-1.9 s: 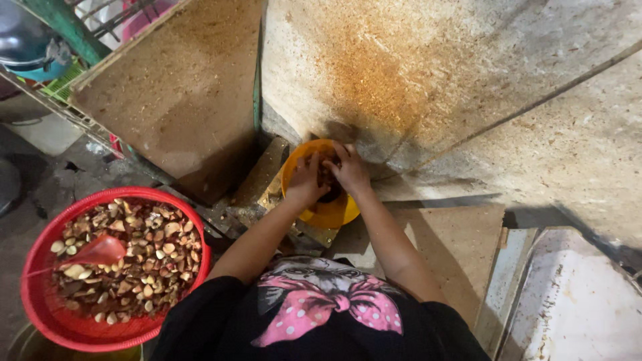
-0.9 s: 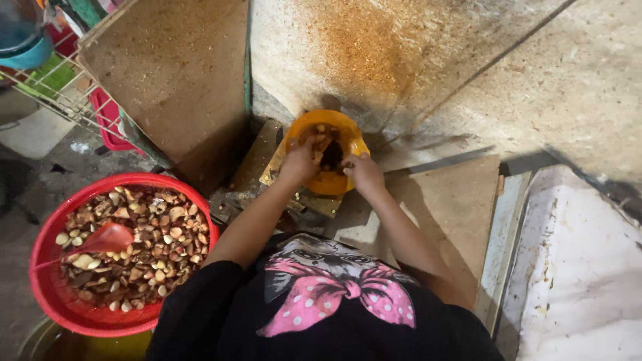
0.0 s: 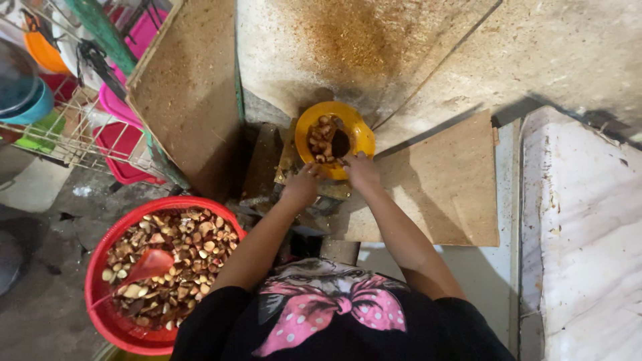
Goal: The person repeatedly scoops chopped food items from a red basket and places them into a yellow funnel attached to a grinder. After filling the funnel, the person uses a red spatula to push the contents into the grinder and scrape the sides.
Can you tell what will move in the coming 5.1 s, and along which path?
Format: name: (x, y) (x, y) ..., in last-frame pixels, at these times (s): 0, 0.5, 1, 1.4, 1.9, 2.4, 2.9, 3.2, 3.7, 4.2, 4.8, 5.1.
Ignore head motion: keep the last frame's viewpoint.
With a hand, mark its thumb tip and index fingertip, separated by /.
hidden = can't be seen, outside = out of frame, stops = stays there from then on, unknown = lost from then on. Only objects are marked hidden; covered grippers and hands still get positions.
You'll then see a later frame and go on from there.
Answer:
handful of chopped food pieces: (322, 138) (322, 138) (322, 138) (327, 130) (328, 133) (310, 136) (180, 269) hidden hidden hidden hidden hidden
small handful of chopped food pieces: hidden hidden hidden (372, 182) (387, 176) (367, 186) (195, 263) hidden hidden hidden hidden hidden
left hand: (314, 188)/(325, 173) (318, 186)/(329, 171) (316, 181)/(321, 171) (345, 166)/(338, 128) (334, 148)/(337, 141) (312, 133)/(313, 133) (175, 255)/(192, 260) (189, 238)/(178, 234) (330, 162)/(330, 152) (329, 162)/(328, 164) (329, 153)/(327, 151) (329, 144)/(327, 142)
right hand: (345, 168)/(345, 157) (343, 169)/(346, 157) (344, 169)/(347, 160) (369, 158)/(366, 159) (383, 154)/(378, 153) (359, 163)/(356, 162) (195, 268)/(193, 253) (221, 226)/(215, 221) (332, 122)/(333, 117) (336, 121)/(335, 119) (385, 165)/(381, 162) (371, 185)/(368, 181)

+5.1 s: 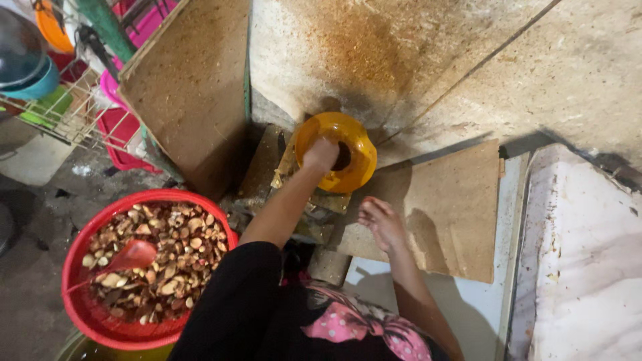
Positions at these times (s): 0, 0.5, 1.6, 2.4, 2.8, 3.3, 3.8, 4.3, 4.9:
red plastic spatula: (129, 258) (129, 258) (153, 204) (352, 141) (358, 148) (357, 155) (347, 165) (349, 155) (354, 161)
left hand: (328, 158)/(327, 156) (208, 223)/(215, 228) (183, 242)/(188, 226) (293, 213)/(287, 185) (316, 205)/(316, 178) (304, 203)/(302, 180) (161, 254)/(124, 254) (190, 226)/(155, 212) (300, 187)/(296, 158)
right hand: (365, 206)/(362, 201) (292, 189)/(294, 161) (208, 250)/(220, 218) (365, 144)/(362, 142) (368, 154)/(369, 153) (368, 163)/(370, 163) (361, 169)/(364, 173) (355, 176)/(354, 167) (360, 176)/(365, 162)

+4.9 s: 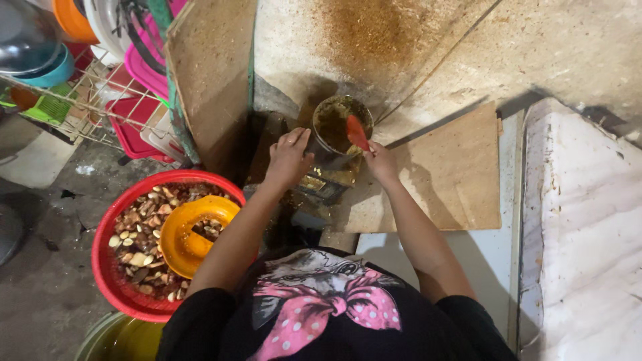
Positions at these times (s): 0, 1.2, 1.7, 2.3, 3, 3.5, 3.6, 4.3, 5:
yellow plastic funnel: (204, 237) (200, 244) (213, 203) (318, 152) (294, 135) (296, 136) (298, 136) (308, 136) (307, 134)
red plastic spatula: (358, 134) (329, 134) (349, 140) (341, 142) (333, 144) (354, 119) (357, 114) (352, 111) (348, 145)
left hand: (311, 158)/(307, 130) (223, 261)/(226, 240) (231, 234)/(238, 217) (278, 170)/(285, 147) (267, 155)/(249, 136) (261, 151)/(253, 132) (262, 150)/(255, 130) (274, 146)/(268, 126) (276, 145)/(265, 125)
right hand: (363, 149)/(367, 136) (346, 137)/(342, 138) (371, 144)/(367, 146) (350, 153)/(349, 150) (340, 146)/(338, 146) (365, 131)/(365, 131) (368, 127)/(366, 127) (366, 120)/(368, 121) (356, 149)/(360, 150)

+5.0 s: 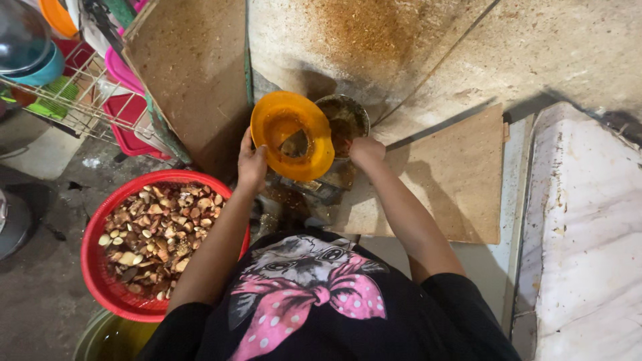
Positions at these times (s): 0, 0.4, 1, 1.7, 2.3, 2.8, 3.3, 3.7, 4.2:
yellow plastic funnel: (292, 136) (290, 135) (288, 137) (292, 137) (290, 136) (289, 133) (286, 133) (284, 130) (277, 135)
red plastic spatula: (345, 144) (344, 137) (351, 138) (349, 108) (346, 143) (339, 147) (349, 132) (354, 130) (352, 112)
left hand: (264, 146)/(253, 125) (263, 146)/(252, 125) (262, 148)/(251, 126) (266, 149)/(252, 129) (262, 150)/(249, 130) (259, 148)/(247, 126) (257, 147)/(245, 125) (257, 147)/(245, 127) (250, 149)/(238, 128)
right hand: (353, 149)/(358, 150) (354, 147)/(354, 147) (360, 154)/(361, 140) (367, 118)/(360, 114) (353, 145)/(357, 145) (346, 152)/(350, 155) (358, 147)/(358, 135) (365, 148)/(361, 131) (359, 119)/(359, 121)

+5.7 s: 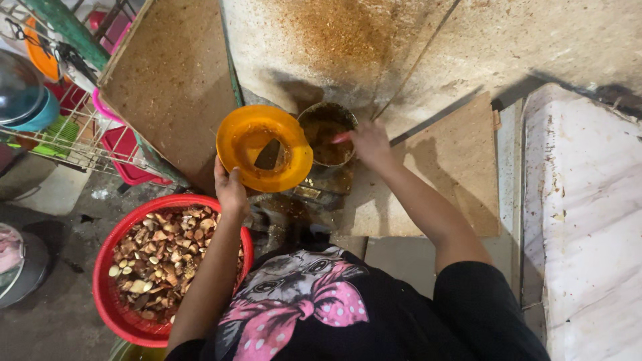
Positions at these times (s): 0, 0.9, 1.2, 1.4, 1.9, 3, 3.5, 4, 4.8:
yellow plastic funnel: (264, 148) (259, 154) (262, 151) (263, 150) (252, 153) (255, 159) (263, 161) stops
red plastic spatula: (342, 137) (334, 151) (331, 156) (330, 158) (313, 131) hidden (344, 125) (326, 120) (335, 156)
left hand: (237, 168)/(222, 149) (234, 174)/(218, 155) (235, 173)/(219, 155) (236, 170)/(220, 152) (226, 172)/(209, 159) (226, 178)/(212, 159) (232, 179)/(220, 160) stops
right hand: (357, 143)/(352, 139) (347, 149)/(347, 149) (341, 161)/(342, 159) (341, 162)/(341, 160) (322, 137)/(323, 133) (329, 155)/(329, 154) (359, 129)/(361, 129) (342, 125)/(339, 124) (346, 158)/(346, 158)

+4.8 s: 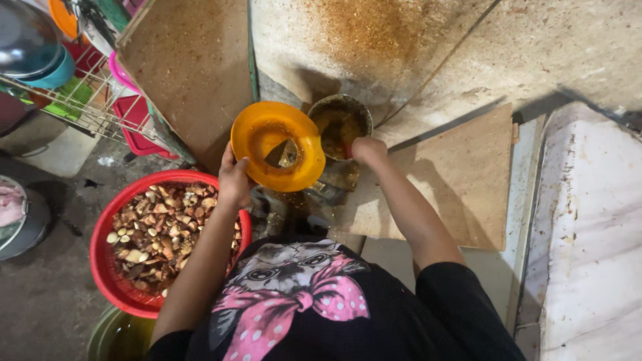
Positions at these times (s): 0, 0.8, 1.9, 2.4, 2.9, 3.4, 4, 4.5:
red plastic spatula: (349, 149) (352, 112) (339, 147) (348, 150) (331, 150) (338, 134) (366, 123) (349, 109)
right hand: (360, 154)/(360, 154) (363, 126)/(361, 118) (350, 146)/(345, 148) (364, 146)/(366, 147) (338, 154)/(341, 157) (349, 142)/(350, 140) (382, 141)/(377, 125) (365, 116)/(361, 114)

